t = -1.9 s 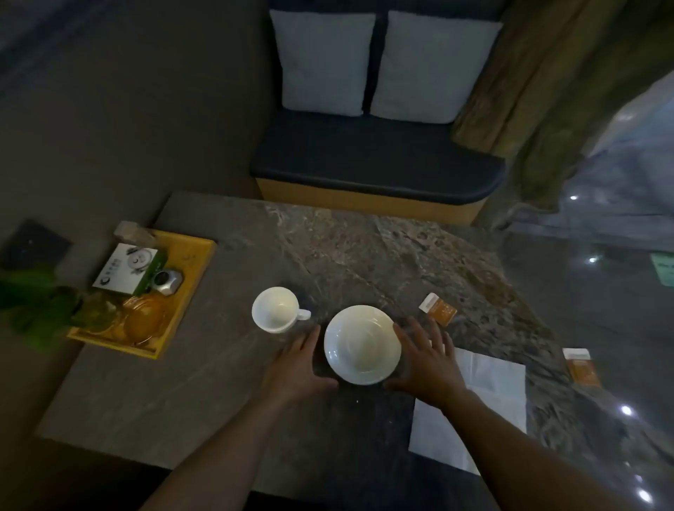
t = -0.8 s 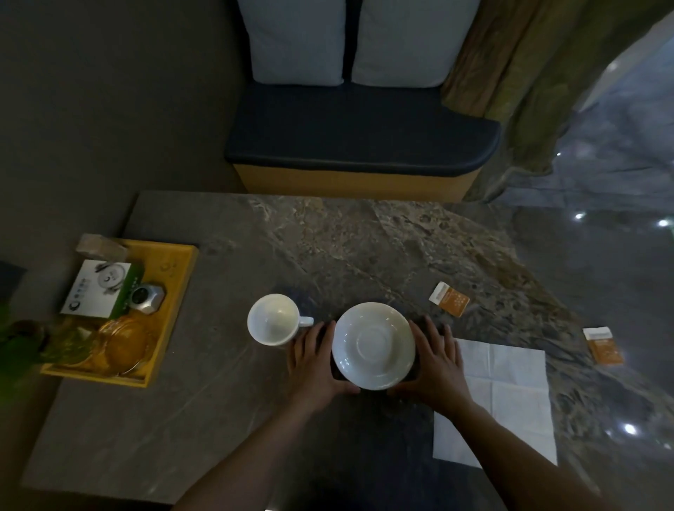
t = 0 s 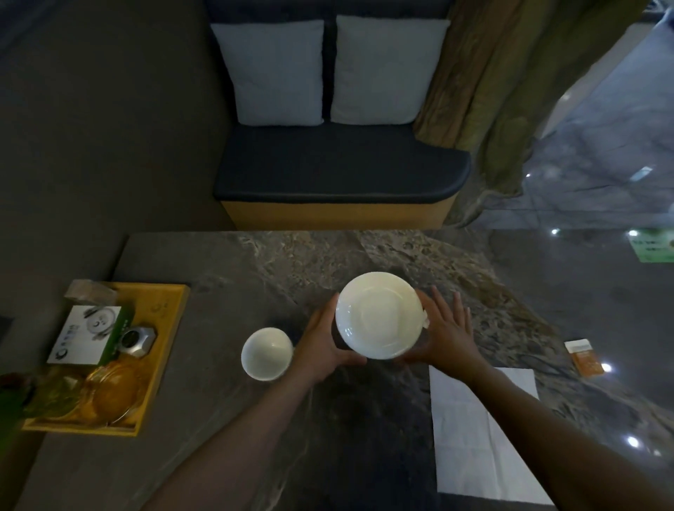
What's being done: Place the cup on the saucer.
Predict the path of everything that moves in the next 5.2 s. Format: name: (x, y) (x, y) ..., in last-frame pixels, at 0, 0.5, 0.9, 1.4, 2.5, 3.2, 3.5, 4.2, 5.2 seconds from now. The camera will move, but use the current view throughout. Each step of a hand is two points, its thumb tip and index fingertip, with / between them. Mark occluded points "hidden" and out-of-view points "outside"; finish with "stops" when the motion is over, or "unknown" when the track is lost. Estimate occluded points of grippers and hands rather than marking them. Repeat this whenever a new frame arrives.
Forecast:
white saucer: (379, 315) (329, 267) (306, 260) (308, 269) stops
white cup: (266, 354) (266, 354) (266, 354) (266, 354) (266, 354) (265, 354) (266, 354) (280, 310) (305, 256)
left hand: (361, 354)/(342, 300) (319, 300)/(298, 244) (294, 290)/(275, 241) (295, 300)/(275, 252) (251, 322)/(254, 302) (265, 383)/(251, 335) (267, 381)/(251, 334) (279, 335)/(266, 290) (300, 278)/(290, 241)
right hand: (390, 357)/(417, 284) (340, 303)/(369, 241) (318, 293)/(342, 238) (319, 300)/(339, 248) (323, 329)/(323, 310) (301, 356)/(296, 348) (302, 356)/(300, 347) (318, 312)/(313, 306) (336, 262)/(335, 257)

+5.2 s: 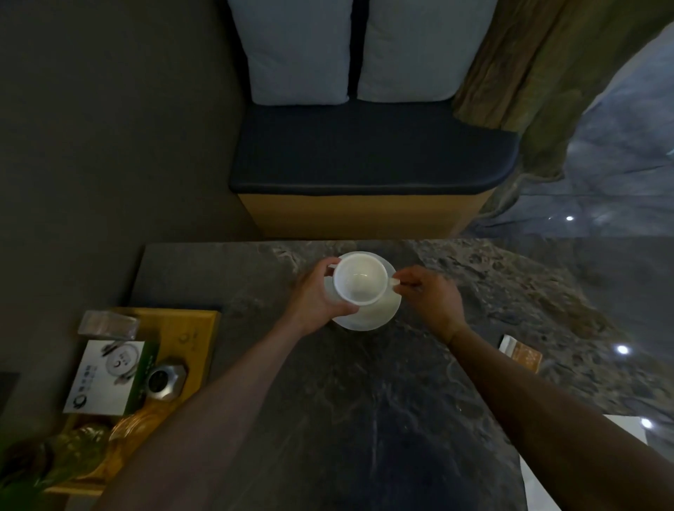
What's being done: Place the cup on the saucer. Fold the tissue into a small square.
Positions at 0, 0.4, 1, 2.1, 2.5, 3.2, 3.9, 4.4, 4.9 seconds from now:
white paper tissue: (539, 487) (539, 487) (539, 487) (539, 487) (539, 487) (539, 487) outside outside outside
left hand: (358, 309)/(342, 261) (357, 311)/(340, 263) (360, 308)/(341, 262) (349, 325)/(331, 303) (381, 438)/(368, 401) outside outside outside outside
right hand: (397, 284)/(395, 278) (397, 289)/(393, 282) (400, 284)/(397, 278) (401, 316)/(403, 308) (438, 419)/(437, 400) outside outside outside outside

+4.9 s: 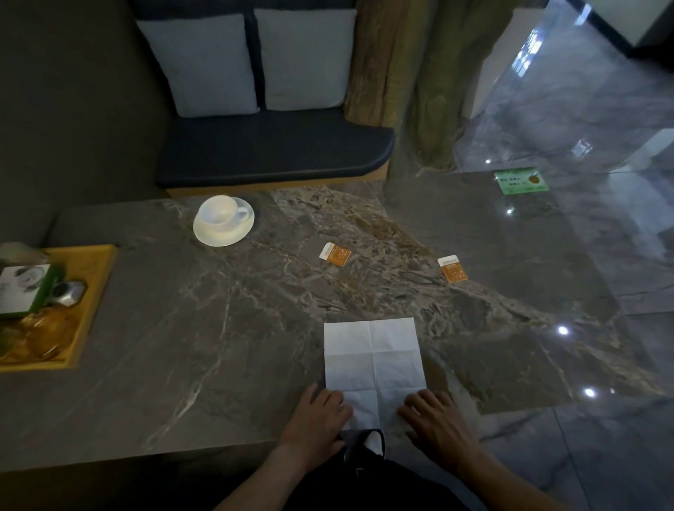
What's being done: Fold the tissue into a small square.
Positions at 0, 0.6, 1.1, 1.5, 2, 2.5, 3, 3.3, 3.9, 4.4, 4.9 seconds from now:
white paper tissue: (374, 371) (373, 369) (371, 356) (370, 352) (370, 353) (370, 353) (370, 351) (370, 339) (369, 349) (371, 345) (368, 352)
left hand: (337, 458)/(341, 422) (334, 424)/(337, 417) (337, 360)/(337, 362) (330, 346)/(332, 346) (327, 348)/(325, 339) (334, 353)/(333, 341) (334, 345)/(333, 342) (333, 333)/(333, 328) (321, 362)/(332, 353) (373, 352)/(368, 327) (352, 354)/(344, 324)
right hand: (414, 441)/(409, 427) (404, 410)/(404, 407) (402, 363)/(397, 354) (402, 348)/(397, 339) (401, 357)/(402, 340) (402, 358)/(401, 346) (404, 351)/(402, 345) (411, 341)/(408, 334) (413, 386)/(407, 363) (374, 362)/(377, 331) (389, 356)/(397, 328)

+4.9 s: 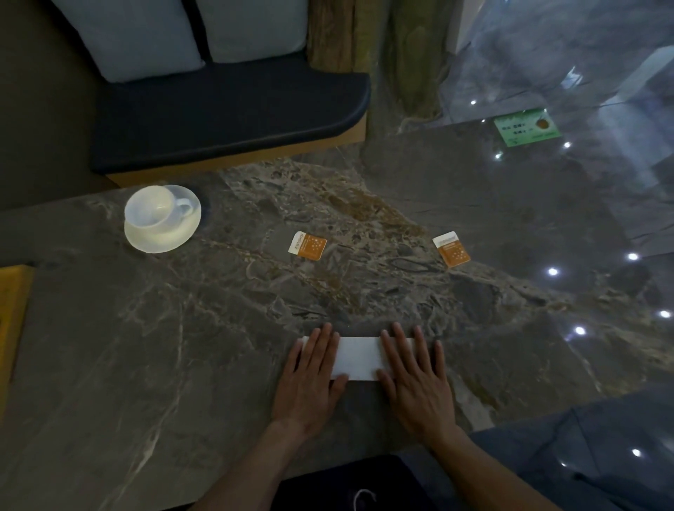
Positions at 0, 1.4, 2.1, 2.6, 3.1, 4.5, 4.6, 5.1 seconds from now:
white paper tissue: (359, 358) (359, 360) (361, 361) (359, 362) (386, 363) (389, 361) (388, 361) (384, 358)
left hand: (340, 371)/(326, 334) (330, 381)/(316, 346) (325, 357)/(321, 326) (316, 362)/(312, 347) (362, 352)/(355, 338) (365, 381)/(363, 366) (367, 382)/(361, 356) (375, 393)/(362, 353)
right hand: (384, 370)/(390, 333) (393, 375)/(399, 336) (413, 400)/(439, 336) (414, 401)/(439, 336) (415, 400)/(441, 336) (409, 398)/(430, 337) (395, 405)/(406, 348) (387, 398)/(399, 353)

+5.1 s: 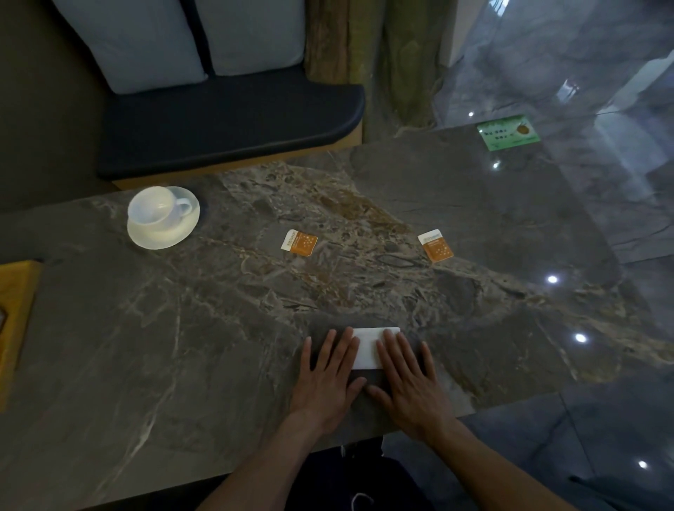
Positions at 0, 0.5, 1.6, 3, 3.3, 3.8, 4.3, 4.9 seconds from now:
white paper tissue: (370, 348) (370, 348) (371, 348) (247, 235) (251, 221) (258, 203) stops
left hand: (360, 380)/(350, 343) (356, 347)/(340, 314) (342, 349)/(347, 340) (223, 241)/(220, 229) (226, 221)/(224, 215) (235, 200)/(232, 196) (238, 197)/(232, 190) (247, 218)/(237, 209)
right hand: (372, 385)/(384, 343) (379, 356)/(384, 316) (385, 350)/(384, 344) (267, 223)/(265, 219) (269, 209)/(270, 207) (275, 194)/(278, 191) (275, 191)/(278, 184) (277, 211)/(281, 195)

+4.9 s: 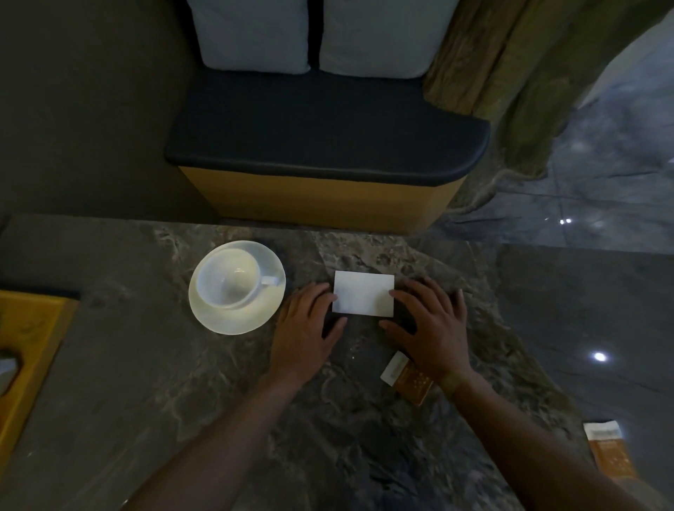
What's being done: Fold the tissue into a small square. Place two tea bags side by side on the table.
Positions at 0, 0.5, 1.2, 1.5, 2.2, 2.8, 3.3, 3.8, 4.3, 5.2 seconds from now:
orange and white tea bag: (408, 378) (408, 378) (408, 378) (408, 378) (412, 378) (419, 375) (432, 332) (435, 298) stops
orange and white tea bag: (610, 450) (610, 450) (610, 450) (610, 450) (604, 445) (594, 430) (511, 340) (484, 299) (485, 298) (478, 296)
left hand: (343, 316)/(332, 296) (340, 311)/(332, 299) (342, 335)/(334, 321) (387, 375)/(371, 360) (422, 382)/(381, 353) (424, 378)/(417, 366) (433, 329)/(435, 325) (437, 299)/(440, 281) (443, 293)/(442, 261) (440, 311)/(431, 269)
right hand: (387, 320)/(394, 292) (389, 312)/(394, 292) (423, 336)/(427, 318) (483, 383)/(489, 385) (606, 453)/(610, 414) (594, 424)/(589, 408) (521, 334)/(509, 323) (491, 289)/(482, 282) (483, 287)/(485, 267) (474, 311)/(481, 268)

